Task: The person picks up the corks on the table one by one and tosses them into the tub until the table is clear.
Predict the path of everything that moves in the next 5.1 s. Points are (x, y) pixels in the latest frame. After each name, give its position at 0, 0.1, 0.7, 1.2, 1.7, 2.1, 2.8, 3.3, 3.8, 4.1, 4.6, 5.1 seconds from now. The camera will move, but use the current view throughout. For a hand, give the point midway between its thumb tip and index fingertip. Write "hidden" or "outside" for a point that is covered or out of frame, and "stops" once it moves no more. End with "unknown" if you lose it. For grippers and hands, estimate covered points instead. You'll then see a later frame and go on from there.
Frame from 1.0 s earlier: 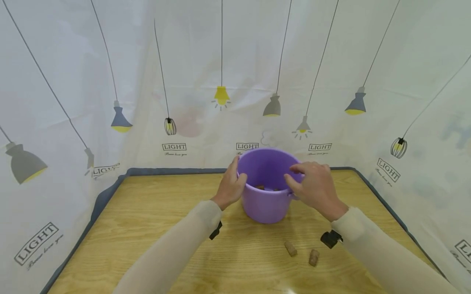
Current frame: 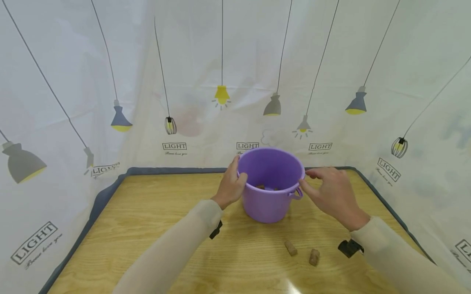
right hand: (299, 176) (300, 177) (304, 187) (305, 197) (305, 204) (306, 209) (306, 224) (309, 238) (314, 248) (313, 252) (316, 254) (318, 249)

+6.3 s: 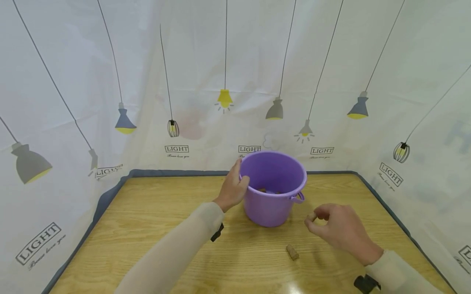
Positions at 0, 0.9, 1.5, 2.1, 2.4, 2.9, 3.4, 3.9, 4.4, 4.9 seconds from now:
dark brown cork: (311, 217) (306, 192) (300, 179) (292, 174) (289, 173) hidden hidden hidden hidden hidden
right hand: (306, 217) (303, 191) (297, 181) (289, 178) (286, 178) (285, 171) (288, 172) (291, 175) (296, 180) (299, 182)

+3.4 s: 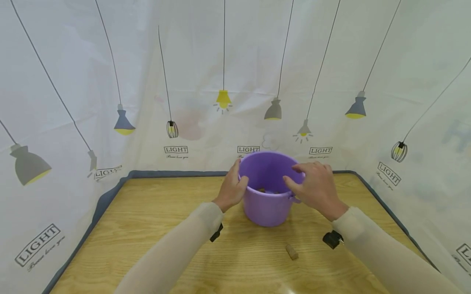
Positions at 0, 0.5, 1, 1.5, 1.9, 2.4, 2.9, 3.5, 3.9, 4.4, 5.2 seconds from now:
right hand: (286, 172) (290, 175) (294, 180) (297, 182) (300, 187) (299, 198) (297, 211) (294, 219) (294, 224) (292, 232) (291, 243)

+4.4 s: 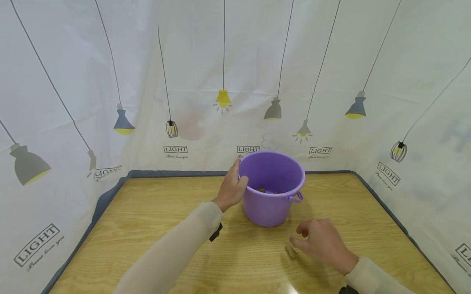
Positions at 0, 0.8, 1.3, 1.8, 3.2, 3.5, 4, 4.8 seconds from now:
light tan cork: (291, 252) (291, 252) (290, 251) (290, 250) (290, 229) (289, 224) (290, 218) (290, 206)
right hand: (292, 232) (291, 243) (293, 246) (293, 246) (288, 229) (288, 224) (287, 219) (288, 208)

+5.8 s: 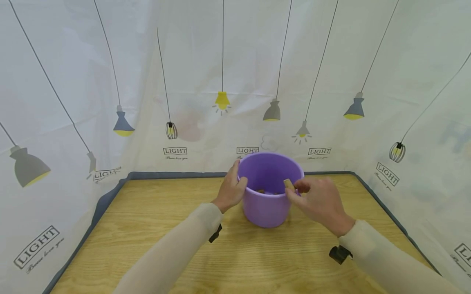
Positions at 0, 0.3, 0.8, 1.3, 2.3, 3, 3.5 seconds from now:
light tan cork: (289, 185) (288, 180) (283, 176) (280, 176) hidden hidden hidden
right hand: (287, 188) (286, 183) (282, 178) (279, 180) (280, 176) (287, 174) (294, 176)

